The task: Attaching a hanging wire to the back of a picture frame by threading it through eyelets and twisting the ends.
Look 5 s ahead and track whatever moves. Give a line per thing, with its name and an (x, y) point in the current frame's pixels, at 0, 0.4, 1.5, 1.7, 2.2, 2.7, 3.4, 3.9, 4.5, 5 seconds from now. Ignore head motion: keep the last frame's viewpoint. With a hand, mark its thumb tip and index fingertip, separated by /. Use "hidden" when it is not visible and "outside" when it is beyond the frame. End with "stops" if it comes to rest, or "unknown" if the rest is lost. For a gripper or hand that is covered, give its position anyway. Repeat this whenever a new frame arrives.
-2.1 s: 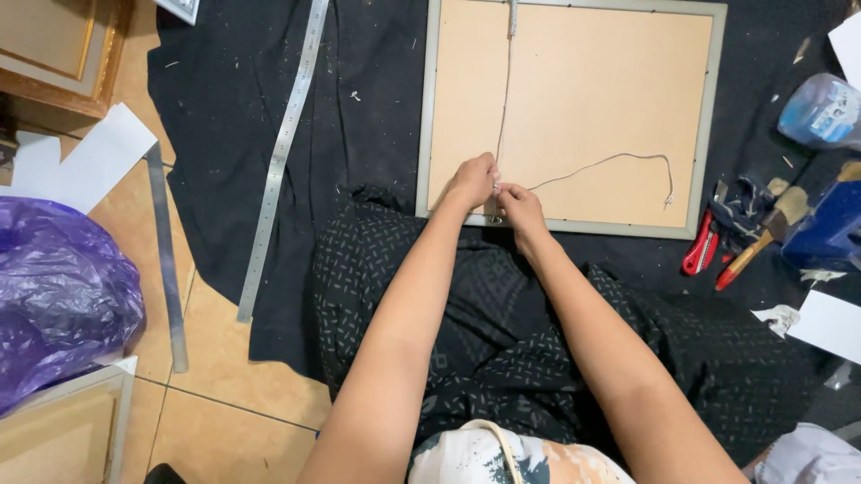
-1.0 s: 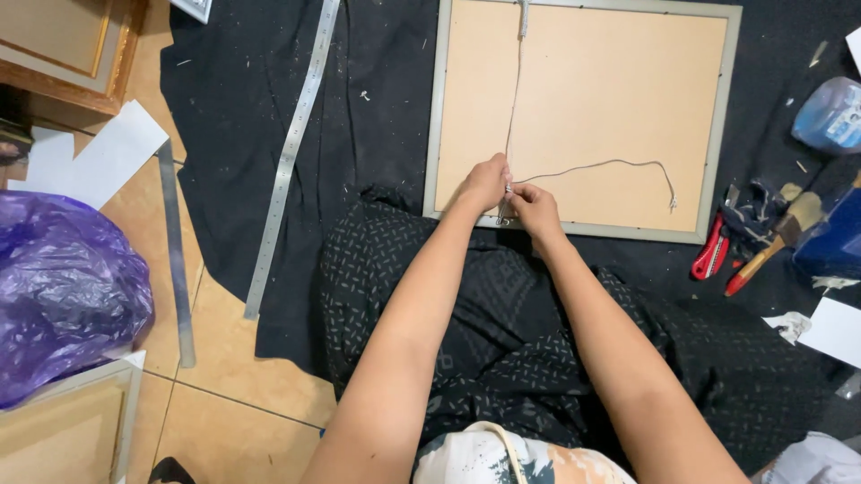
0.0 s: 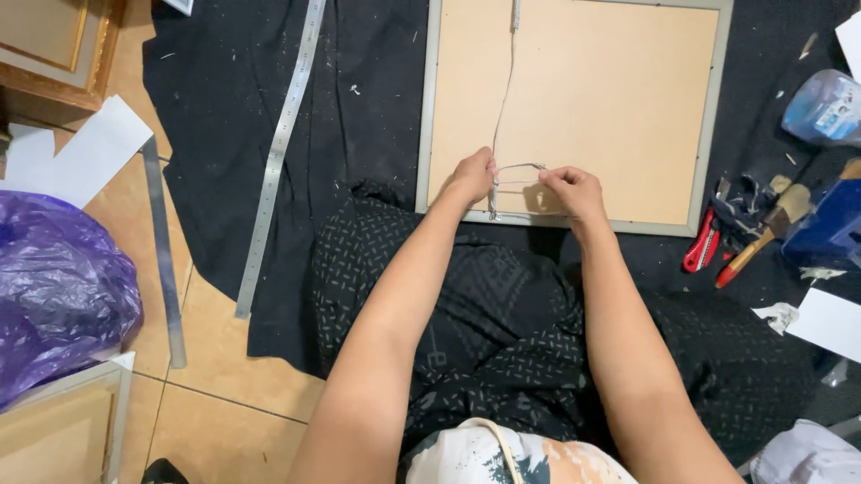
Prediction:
right hand: (540, 177)/(546, 180) (616, 163)/(623, 164) (497, 194)/(499, 190) (502, 186)/(501, 184) (501, 183)/(511, 183) (496, 189)/(491, 185) (485, 192)/(496, 194) (509, 173)/(510, 183) (536, 167)/(543, 160) (496, 186)/(505, 184)

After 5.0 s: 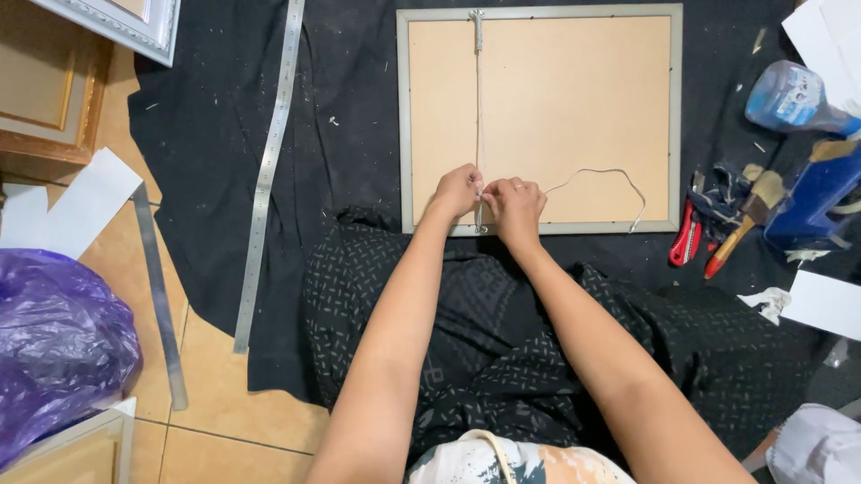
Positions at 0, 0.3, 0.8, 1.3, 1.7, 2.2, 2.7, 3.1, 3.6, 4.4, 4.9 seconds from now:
right hand: (482, 196)/(490, 194) (482, 196)/(488, 198) (479, 204)/(477, 199) (480, 206)/(484, 203) (495, 190)/(492, 195) (590, 150)/(601, 156) (484, 200)/(488, 197) (486, 200)/(490, 200) (477, 212)/(473, 202) (495, 189)/(493, 191) (587, 155)/(609, 145)

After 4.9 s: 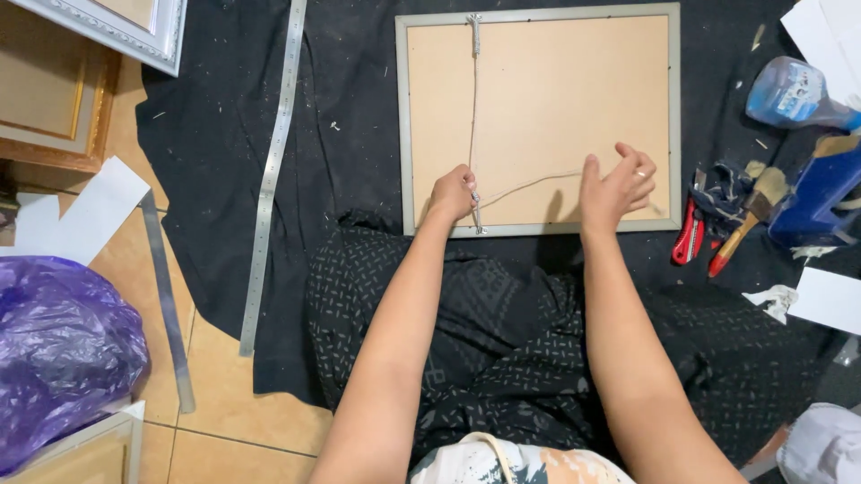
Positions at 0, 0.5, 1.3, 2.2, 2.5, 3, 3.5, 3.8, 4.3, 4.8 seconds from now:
right hand: (585, 160)/(608, 150) (486, 204)/(489, 203) (486, 203)/(493, 201) (479, 216)/(486, 217) (488, 207)/(490, 210) (551, 163)/(548, 176) (481, 210)/(484, 198) (484, 208)/(488, 205) (479, 208)/(481, 207) (469, 219)/(477, 216)

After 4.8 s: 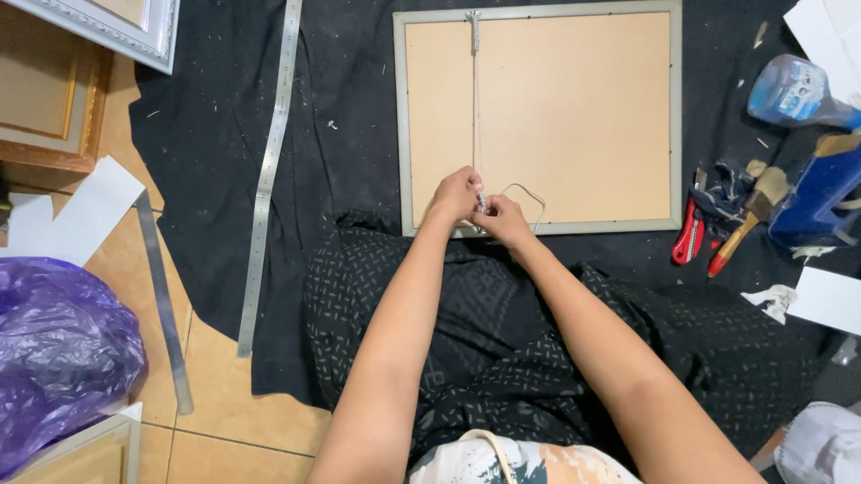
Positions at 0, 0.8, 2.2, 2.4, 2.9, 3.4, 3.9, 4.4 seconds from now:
right hand: (470, 220)/(478, 216) (543, 168)/(533, 175) (479, 208)/(489, 207) (477, 209)/(482, 208) (467, 215)/(470, 217) (483, 210)/(489, 210) (506, 180)/(506, 193) (528, 173)/(543, 164)

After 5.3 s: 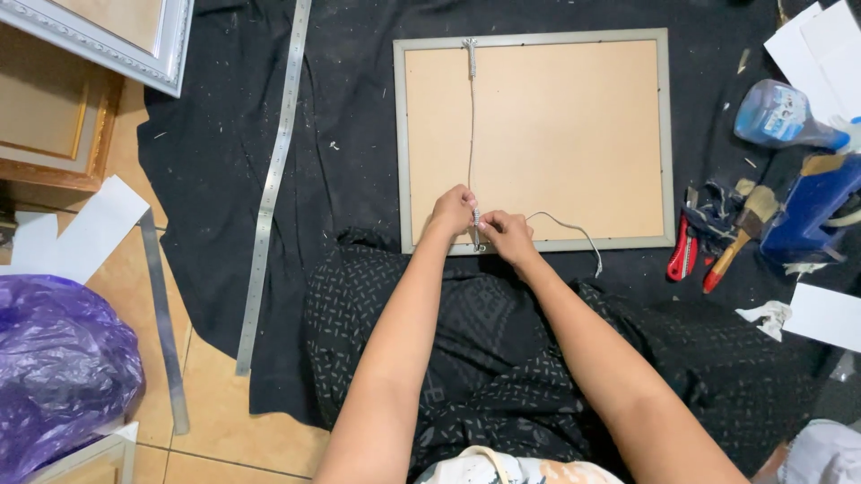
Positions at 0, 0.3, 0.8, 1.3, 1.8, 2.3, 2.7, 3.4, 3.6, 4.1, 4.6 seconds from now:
gray hanging wire: (476, 218) (475, 220) (469, 218) (472, 222) (471, 231) (470, 231) (469, 233) (469, 239) (469, 238) (473, 231) (475, 232)
left hand: (472, 202)/(473, 203) (484, 217)/(472, 217) (478, 223)/(466, 214) (474, 224)/(469, 222) (473, 227)/(466, 224) (467, 228)/(465, 223) (466, 231)/(467, 225) (472, 232)/(470, 224) (474, 231)/(471, 223) (474, 223)/(472, 217) (472, 221)/(474, 217)
right hand: (479, 226)/(479, 226) (480, 227)/(480, 227) (475, 226)/(475, 226) (477, 236)/(478, 232) (474, 236)/(474, 234) (471, 238)/(476, 231) (474, 240)/(476, 241) (468, 249)/(465, 243) (461, 254)/(465, 248) (477, 245)/(482, 244) (498, 219)/(497, 231)

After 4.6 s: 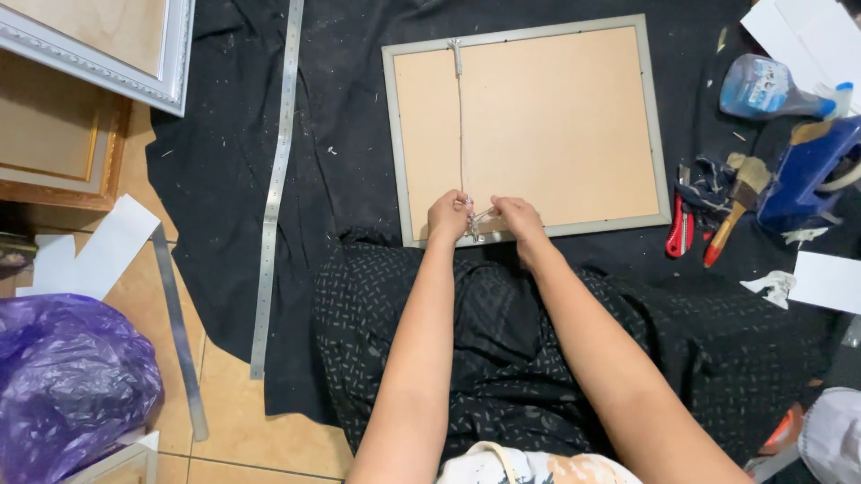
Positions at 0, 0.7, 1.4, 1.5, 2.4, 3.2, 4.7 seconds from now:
right hand: (493, 201)/(492, 213) (482, 223)/(483, 216) (483, 223)/(486, 219) (481, 223)/(484, 219) (470, 233)/(476, 231) (506, 193)/(506, 202) (481, 224)/(485, 222)

